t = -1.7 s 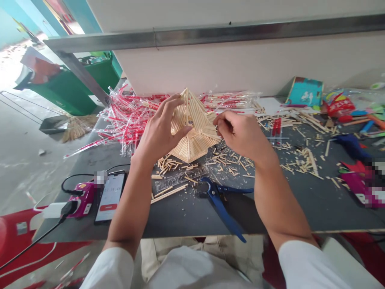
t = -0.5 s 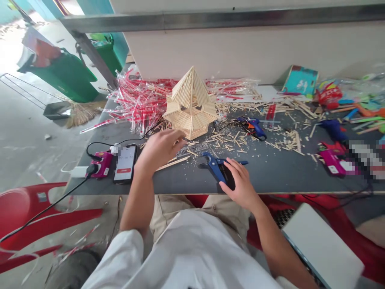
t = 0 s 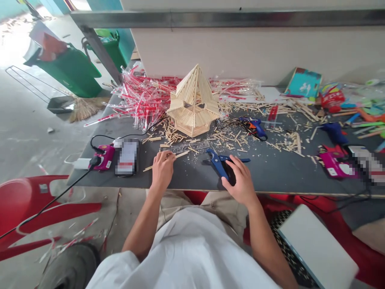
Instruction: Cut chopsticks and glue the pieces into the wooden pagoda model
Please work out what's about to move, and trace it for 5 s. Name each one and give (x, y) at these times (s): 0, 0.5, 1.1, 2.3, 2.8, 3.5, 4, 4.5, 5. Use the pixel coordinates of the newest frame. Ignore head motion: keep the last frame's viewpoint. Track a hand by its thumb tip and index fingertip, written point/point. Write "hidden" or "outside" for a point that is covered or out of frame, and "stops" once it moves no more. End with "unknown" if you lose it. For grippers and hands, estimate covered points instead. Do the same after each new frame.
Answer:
wooden chopstick: (178, 156) (179, 155) (179, 156) (199, 136) (254, 143) (220, 133) (209, 126) (203, 123) (204, 125)
left hand: (173, 159)/(178, 158) (175, 160)/(179, 157) (176, 158)/(178, 157) (199, 143)/(200, 146) (236, 139)/(237, 141) (205, 119)/(204, 126) (214, 115)/(206, 127) (205, 110)/(200, 123) (205, 110)/(200, 120)

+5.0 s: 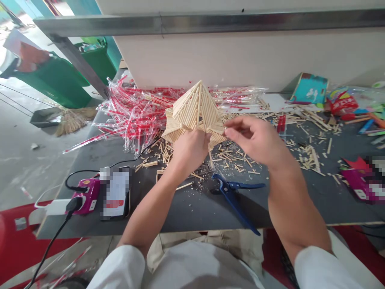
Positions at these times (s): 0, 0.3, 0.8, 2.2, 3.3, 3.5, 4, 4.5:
wooden chopstick: (210, 154) (209, 152) (211, 150) (206, 159) (206, 163) (206, 164) hidden hidden
right hand: (224, 131)/(223, 127) (214, 96)/(212, 78) (205, 101)/(216, 74) (199, 109)/(214, 93) (198, 110)/(210, 85) (195, 109)/(209, 85) (196, 111)/(207, 83) (200, 107)/(207, 84)

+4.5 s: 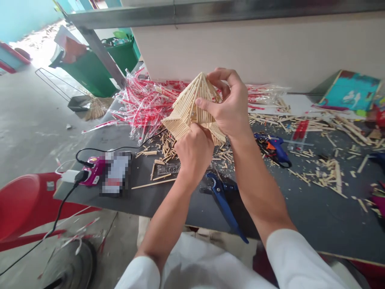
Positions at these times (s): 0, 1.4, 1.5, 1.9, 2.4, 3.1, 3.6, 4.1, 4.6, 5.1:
wooden pagoda model: (194, 108) (195, 118) stops
blue cutting pliers: (221, 198) (221, 198) (221, 198) (221, 198) (221, 198) (224, 202) (220, 209) (211, 201) (207, 200) (207, 197)
wooden chopstick: hidden (211, 145) (215, 169) (211, 188) (209, 192) (207, 182) (201, 177) (201, 175) (200, 173) (200, 172)
left hand: (200, 129)/(199, 135) (204, 157)/(203, 161) (206, 175)/(205, 177) (206, 190)/(204, 189) (203, 191)/(203, 191) (195, 188)/(206, 185) (193, 182)/(200, 184) (193, 180)/(198, 185) (190, 181)/(196, 183) (189, 182)/(196, 182)
right hand: (196, 98)/(206, 75) (284, 113)/(287, 97) (252, 159)/(250, 145) (216, 191)/(213, 192) (214, 196)/(211, 194) (221, 213)/(235, 187) (223, 217)/(222, 215) (211, 204)/(215, 213) (209, 203)/(214, 214) (208, 203)/(210, 210)

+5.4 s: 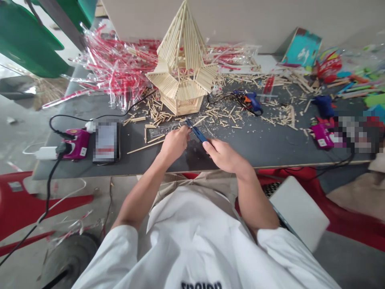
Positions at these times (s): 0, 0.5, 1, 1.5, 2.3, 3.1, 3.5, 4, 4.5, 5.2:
wooden pagoda model: (182, 66) (182, 66) (182, 66) (182, 66) (182, 66) (182, 66) (182, 66) (182, 62) (186, 62) (190, 52)
blue cutting pliers: (203, 139) (202, 138) (201, 150) (205, 158) (239, 138) (234, 137) (232, 132) stops
wooden chopstick: (192, 126) (193, 126) (190, 140) (193, 149) hidden hidden hidden hidden (156, 58) hidden
left hand: (185, 136)/(190, 137) (185, 135)/(190, 136) (186, 147)/(188, 150) (190, 156)/(190, 160) (187, 120)/(189, 120) (196, 116)/(196, 116) (197, 117)/(197, 118) (195, 111)/(200, 109) (166, 59)/(163, 73) unknown
right hand: (204, 142)/(206, 151) (203, 142)/(209, 153) (204, 151)/(212, 163) (209, 160)/(218, 172) (240, 145)/(247, 139) (234, 145)/(245, 130) (228, 137)/(232, 125) (197, 70)/(202, 57) (205, 94)/(205, 84) (241, 91)/(249, 89)

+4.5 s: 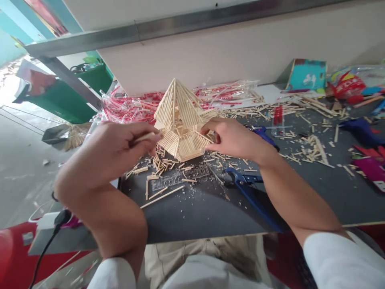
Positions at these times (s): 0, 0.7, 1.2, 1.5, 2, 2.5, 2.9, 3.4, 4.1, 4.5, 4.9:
blue hot glue gun with orange trigger: (261, 134) (261, 134) (263, 122) (264, 116) (269, 72) (249, 86) (246, 89) (246, 91) (302, 52) outside outside
wooden chopstick: (144, 137) hidden hidden hidden (140, 110) (143, 109) (141, 108) (136, 106) (210, 179) (242, 212) (241, 238)
right hand: (206, 148)/(204, 138) (246, 131)/(255, 128) unknown

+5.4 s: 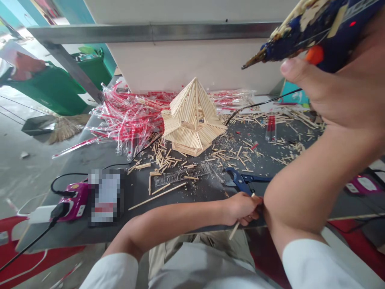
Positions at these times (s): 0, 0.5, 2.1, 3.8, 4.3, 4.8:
blue hot glue gun with orange trigger: (320, 31) (290, 100) (246, 88) (249, 88) (250, 93) (247, 99)
wooden chopstick: (236, 227) (238, 217) (157, 94) (156, 95) (158, 97) (161, 98)
left hand: (265, 203)/(257, 209) (240, 222)/(224, 217) (170, 95)/(176, 106) (163, 98)/(163, 104) unknown
right hand: (284, 63)/(293, 36) (266, 119)/(281, 92) (235, 103)/(244, 96) (242, 108)/(249, 95) (245, 112)/(251, 101) (248, 115)/(252, 107)

